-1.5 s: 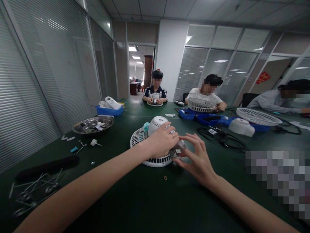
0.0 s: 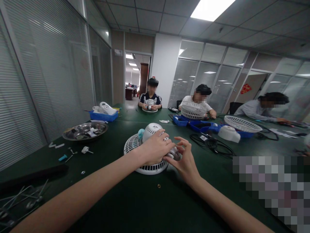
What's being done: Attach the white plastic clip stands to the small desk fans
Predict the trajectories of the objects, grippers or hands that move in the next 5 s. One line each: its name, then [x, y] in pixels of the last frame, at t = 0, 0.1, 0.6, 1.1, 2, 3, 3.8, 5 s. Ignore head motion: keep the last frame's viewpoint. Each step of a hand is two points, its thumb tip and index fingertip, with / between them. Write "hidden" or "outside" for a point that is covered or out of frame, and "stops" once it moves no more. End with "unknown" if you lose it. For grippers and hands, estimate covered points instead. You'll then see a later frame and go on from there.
white desk fan head with grille: [148, 146] [147, 146] [149, 148] [149, 149] [147, 148] [145, 148] [146, 151] [145, 154]
left hand: [168, 156]/[173, 147] [169, 157]/[173, 148] [165, 171]/[174, 156] [126, 159]/[142, 156] [133, 156]/[129, 149] [132, 153]/[127, 144] [131, 152]/[127, 146] [130, 161]/[131, 156]
right hand: [166, 157]/[176, 147] [166, 158]/[175, 144] [174, 157]/[173, 150] [163, 197]/[153, 189] [160, 185]/[159, 186] [148, 155]/[145, 154] [128, 147]/[125, 145] [126, 153]/[123, 153]

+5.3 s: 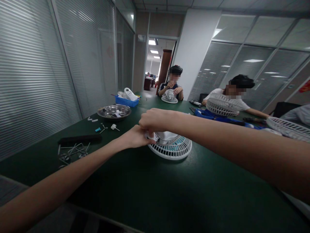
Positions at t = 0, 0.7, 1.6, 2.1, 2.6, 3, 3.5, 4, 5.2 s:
white desk fan head with grille: [169, 140] [168, 137] [169, 133] [168, 133] [169, 133] [169, 135] [171, 134] [164, 128] [161, 128]
white plastic clip bracket: hidden hidden [185, 126] [185, 126] [188, 132] [195, 140] stops
left hand: [155, 142]/[154, 138] [155, 134]/[150, 135] [150, 128]/[149, 130] [149, 129]/[147, 134] [151, 129]/[147, 135] [156, 135]/[152, 143] [161, 138]/[155, 137] [153, 130]/[149, 128] [158, 133]/[152, 139]
right hand: [146, 137]/[147, 132] [145, 128]/[145, 124] [200, 141]/[198, 136] [188, 126]/[188, 120] [189, 136]/[188, 134] [197, 144]/[195, 141] stops

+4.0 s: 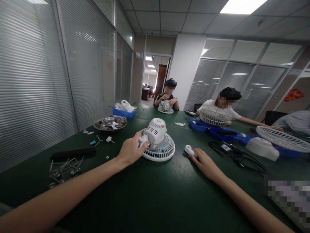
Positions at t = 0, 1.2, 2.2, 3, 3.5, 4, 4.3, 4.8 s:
white plastic clip bracket: [189, 151] [190, 151] [190, 151] [188, 150] [185, 155] stops
left hand: [146, 142]/[143, 140] [151, 145]/[146, 152] [149, 146]/[145, 150] [148, 141]/[145, 138] [143, 145]/[145, 142] [147, 136]/[141, 156] [145, 142]/[145, 144] [141, 138]/[140, 146]
right hand: [190, 156]/[189, 151] [190, 156]/[189, 152] [191, 156]/[190, 151] [191, 154]/[189, 152] [164, 160]/[160, 149] [155, 162]/[157, 146] stops

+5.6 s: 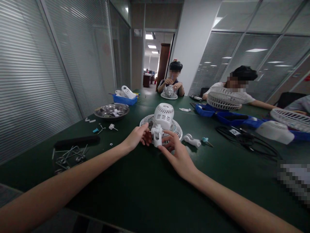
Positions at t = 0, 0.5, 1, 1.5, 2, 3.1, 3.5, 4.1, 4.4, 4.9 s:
white desk fan head with grille: [162, 124] [162, 126] [161, 125] [161, 125] [162, 126] [174, 135] [176, 137] [177, 138] [176, 138] [174, 136]
right hand: [162, 147]/[163, 133] [162, 149]/[161, 132] [159, 149]/[160, 133] [160, 150]/[161, 135] [159, 157]/[153, 137] [161, 133]/[159, 128] [158, 134]/[158, 133] [158, 137]/[156, 129] [159, 138]/[154, 129] [176, 151]/[167, 140]

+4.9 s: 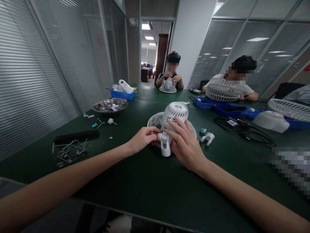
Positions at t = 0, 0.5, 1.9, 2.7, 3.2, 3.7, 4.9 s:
white desk fan head with grille: [172, 127] [172, 126] [171, 125] [168, 124] [167, 124] [167, 123] [169, 123]
left hand: [161, 137]/[164, 137] [169, 145]/[169, 142] [169, 143]/[165, 143] [165, 131]/[166, 137] [161, 128]/[166, 144] [157, 124]/[166, 149] [165, 138]/[158, 133]
right hand: [175, 141]/[166, 131] [179, 145]/[173, 135] [177, 140]/[170, 127] [176, 143]/[168, 129] [177, 143]/[167, 131] [175, 144]/[167, 133] [172, 138]/[160, 128]

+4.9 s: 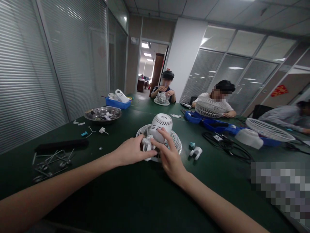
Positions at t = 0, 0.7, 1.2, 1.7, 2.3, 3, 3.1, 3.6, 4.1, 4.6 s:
white desk fan head with grille: [161, 136] [162, 135] [161, 139] [156, 137] [155, 136] [155, 137] [155, 137] [157, 138] [159, 137] [161, 137]
left hand: [156, 151]/[149, 145] [144, 137]/[143, 135] [142, 135]/[142, 128] [139, 129]/[139, 125] [138, 128]/[137, 126] [138, 133]/[139, 126] [139, 134]/[140, 128] [140, 136]/[139, 128] [149, 145]/[144, 142] [153, 145]/[144, 155]
right hand: [162, 150]/[152, 140] [158, 157]/[147, 143] [148, 136]/[144, 129] [137, 127]/[137, 123] [136, 128]/[135, 125] [136, 129]/[135, 125] [136, 129]/[135, 126] [138, 131]/[137, 126] [160, 155]/[150, 147] [165, 160]/[153, 151]

